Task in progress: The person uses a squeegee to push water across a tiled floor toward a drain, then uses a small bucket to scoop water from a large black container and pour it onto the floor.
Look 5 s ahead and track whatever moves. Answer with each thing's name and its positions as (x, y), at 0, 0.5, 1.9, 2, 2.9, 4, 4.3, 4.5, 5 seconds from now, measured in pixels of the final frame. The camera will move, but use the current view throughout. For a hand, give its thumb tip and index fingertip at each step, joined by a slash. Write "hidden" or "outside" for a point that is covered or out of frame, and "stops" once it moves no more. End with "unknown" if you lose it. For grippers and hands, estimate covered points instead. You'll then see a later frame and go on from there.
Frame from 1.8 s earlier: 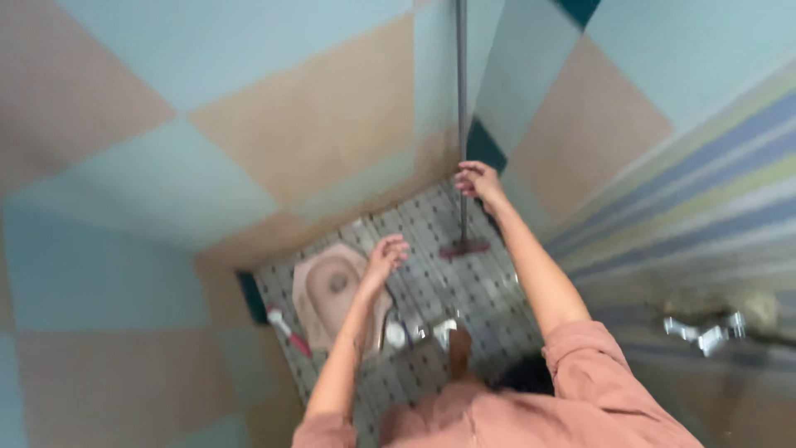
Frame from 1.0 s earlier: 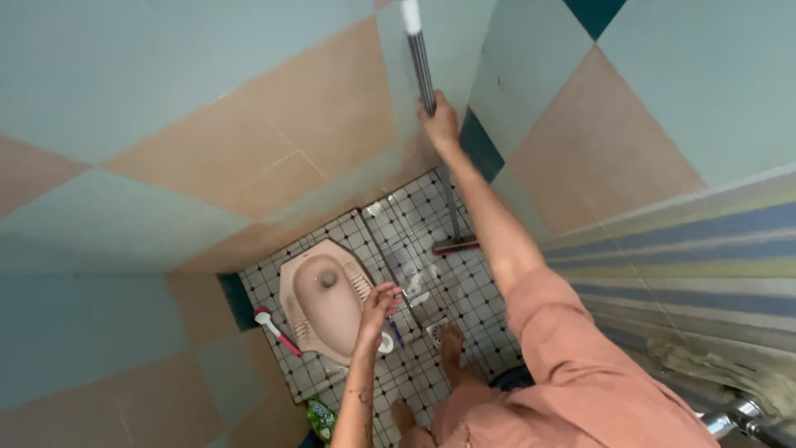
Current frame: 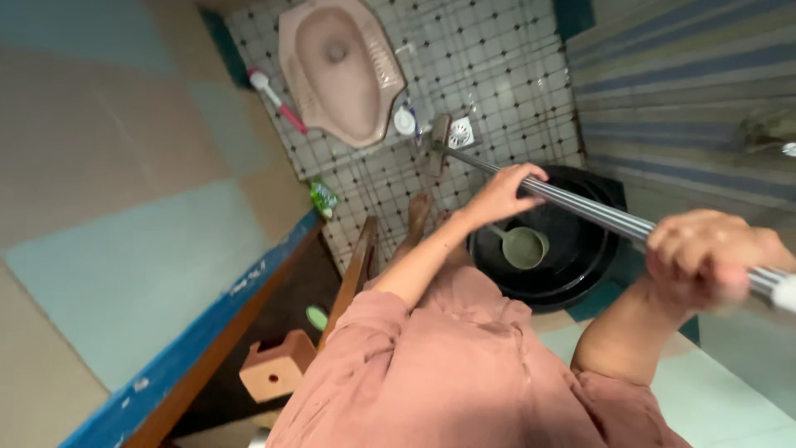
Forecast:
long-handled floor squeegee brush: (547, 192) (485, 233) (524, 264) (541, 258) (480, 260) (525, 252) (476, 254) (534, 253) (430, 241)
left hand: (540, 204)/(545, 171) (467, 211)/(468, 204) (514, 236)/(516, 231) (530, 235)/(530, 230) (461, 237)/(462, 235) (511, 232)/(510, 227) (461, 235)/(461, 235) (521, 234)/(523, 231) (428, 223)/(416, 219)
right hand: (734, 263)/(720, 274) (625, 279)/(627, 282) (751, 353)/(731, 361) (788, 366)/(751, 379) (641, 301)/(638, 312) (724, 340)/(721, 343) (639, 282)/(636, 295) (760, 331)/(722, 349) (558, 245)/(561, 251)

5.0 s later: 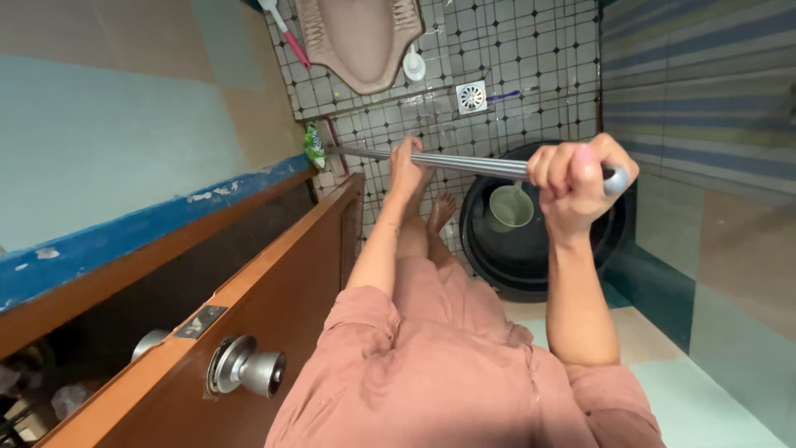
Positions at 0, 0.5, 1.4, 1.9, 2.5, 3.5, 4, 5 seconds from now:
long-handled floor squeegee brush: (433, 161) (447, 167) (587, 213) (558, 222) (579, 227) (593, 232) (588, 226) (606, 238)
left hand: (432, 159)/(420, 151) (440, 161)/(440, 154) (569, 200)/(573, 195) (533, 205)/(533, 204) (550, 211)/(552, 208) (556, 215)/(560, 211) (552, 209)/(555, 206) (581, 219)/(582, 212)
right hand: (590, 160)/(589, 171) (636, 171)/(626, 182) outside/(780, 361) (792, 334)/(777, 337) outside outside outside (779, 437)/(747, 425)

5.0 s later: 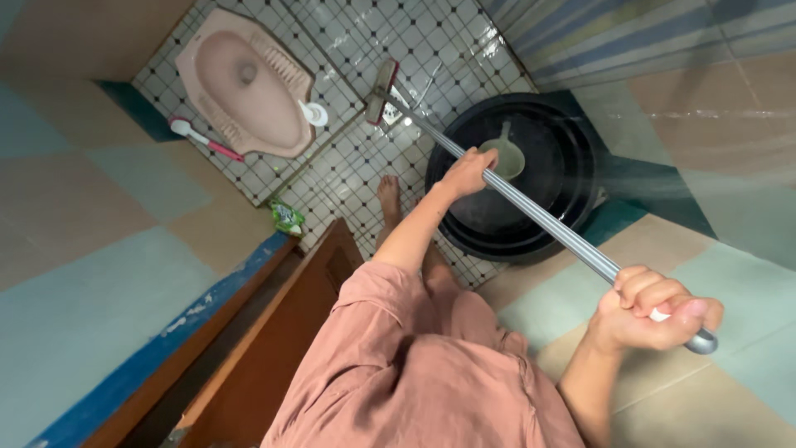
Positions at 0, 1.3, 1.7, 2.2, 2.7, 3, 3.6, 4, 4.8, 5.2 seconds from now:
long-handled floor squeegee brush: (502, 187) (464, 217) (487, 213) (475, 202) (479, 200) (456, 220) (480, 186) (457, 187) (462, 196) (512, 211)
left hand: (493, 174)/(489, 168) (444, 202)/(444, 196) (476, 199)/(473, 194) (467, 188)/(467, 183) (473, 189)/(470, 186) (447, 209)/(446, 206) (479, 168)/(476, 161) (454, 163)/(454, 159) (457, 178)/(456, 171) (509, 191)/(506, 182)
right hand: (709, 304)/(683, 304) (630, 284)/(629, 292) (703, 289)/(691, 295) (680, 250)/(661, 258) (682, 279)/(669, 281) (653, 238)/(642, 250) (605, 329)/(606, 330) (533, 344)/(540, 341) (549, 336)/(549, 330) (618, 360)/(606, 359)

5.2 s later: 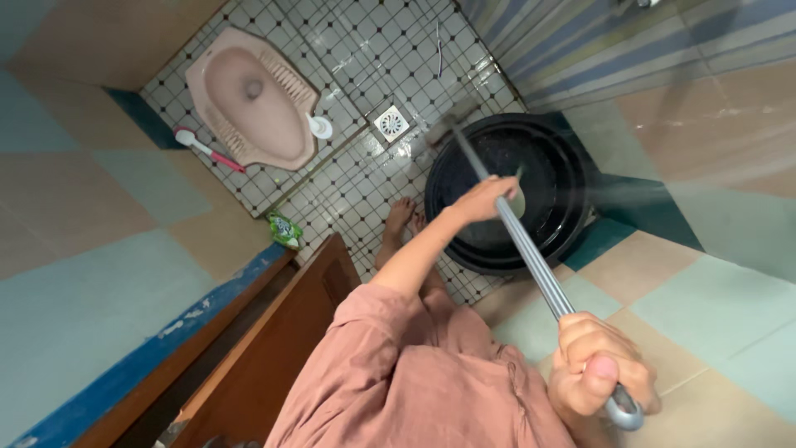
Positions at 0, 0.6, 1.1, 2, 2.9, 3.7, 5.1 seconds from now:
long-handled floor squeegee brush: (509, 218) (563, 229) (542, 208) (513, 208) (528, 192) (533, 184) (519, 173)
left hand: (508, 201)/(505, 193) (552, 219)/(543, 213) (525, 198)/(519, 194) (498, 194)/(491, 191) (510, 183)/(503, 179) (510, 174)/(503, 171) (498, 163)/(492, 161)
right hand: (607, 356)/(598, 357) (665, 368)/(660, 372) (659, 349)/(636, 353) (605, 341)/(589, 343) (629, 316)/(614, 321) (654, 302)/(635, 306) (690, 339)/(645, 318)

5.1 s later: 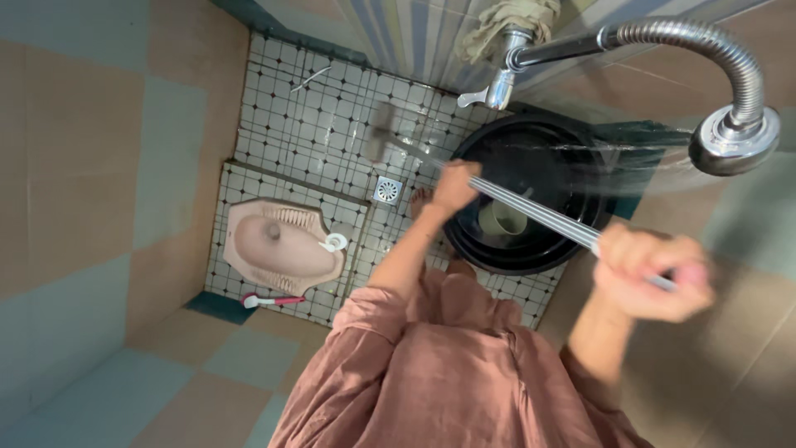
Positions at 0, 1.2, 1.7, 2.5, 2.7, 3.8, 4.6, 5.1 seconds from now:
long-handled floor squeegee brush: (490, 189) (534, 206) (512, 201) (537, 214) (523, 205) (447, 176) (397, 195) (366, 240)
left hand: (477, 178)/(472, 179) (524, 195)/(518, 193) (498, 186)/(495, 184) (522, 206)/(520, 200) (509, 192)/(504, 188) (453, 164)/(448, 165) (420, 184)/(416, 183) (403, 208)/(392, 218)
right hand: (703, 269)/(654, 268) (779, 354)/(736, 324) (724, 315)/(699, 306) (772, 354)/(712, 347) (737, 327)/(701, 322) (596, 295)/(550, 276) (476, 307)/(472, 295) (383, 371)/(405, 347)

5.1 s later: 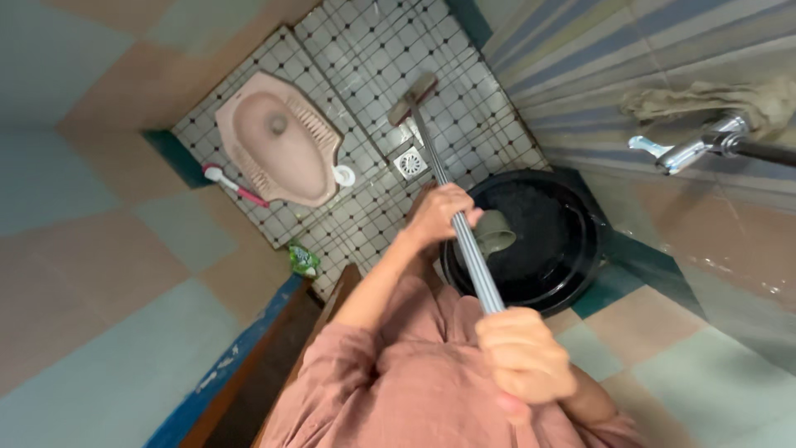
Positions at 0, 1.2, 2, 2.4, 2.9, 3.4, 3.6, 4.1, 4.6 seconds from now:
long-handled floor squeegee brush: (463, 230) (457, 207) (505, 139) (487, 51) (540, 6) outside outside (584, 1) (543, 6)
left hand: (478, 213)/(462, 216) (471, 188)/(464, 186) (501, 140)/(503, 132) (474, 52)/(480, 40) (512, 26)/(511, 16) (555, 11)/(547, 5) outside (552, 18)/(551, 10) (505, 23)/(518, 7)
right hand: (506, 392)/(510, 372) (477, 327)/(475, 323) (566, 262)/(559, 268) (568, 137)/(563, 161) (775, 47)/(734, 81) outside outside/(794, 71) outside/(765, 93) (719, 76)/(684, 102)

